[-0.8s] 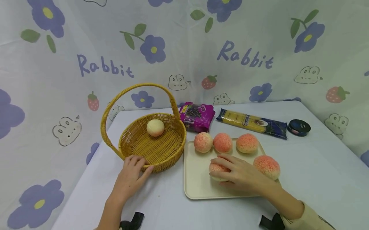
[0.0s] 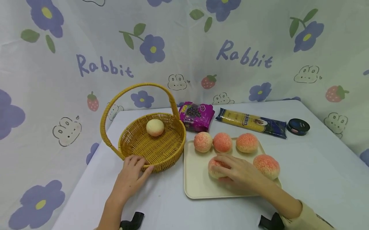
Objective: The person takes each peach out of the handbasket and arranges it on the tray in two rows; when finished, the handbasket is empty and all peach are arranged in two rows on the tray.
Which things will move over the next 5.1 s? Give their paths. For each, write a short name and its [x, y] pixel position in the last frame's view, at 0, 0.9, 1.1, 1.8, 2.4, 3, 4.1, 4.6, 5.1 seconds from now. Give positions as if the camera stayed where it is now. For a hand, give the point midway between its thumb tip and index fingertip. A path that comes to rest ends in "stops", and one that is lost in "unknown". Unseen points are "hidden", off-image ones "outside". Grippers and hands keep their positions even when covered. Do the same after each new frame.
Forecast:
right hand: [213, 178] [215, 182] [214, 180] [212, 171] [182, 157] [160, 135] [150, 134] [153, 137] [154, 133]

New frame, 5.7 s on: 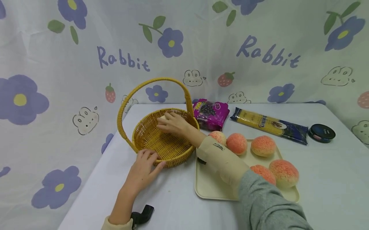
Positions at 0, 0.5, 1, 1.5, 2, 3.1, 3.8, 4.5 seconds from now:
pale yellow and pink peach: [165, 123] [165, 121] [163, 125] [177, 124] [191, 141] [207, 170] stops
right hand: [158, 128] [156, 128] [157, 131] [167, 132] [184, 149] [199, 175] [198, 175] [207, 171]

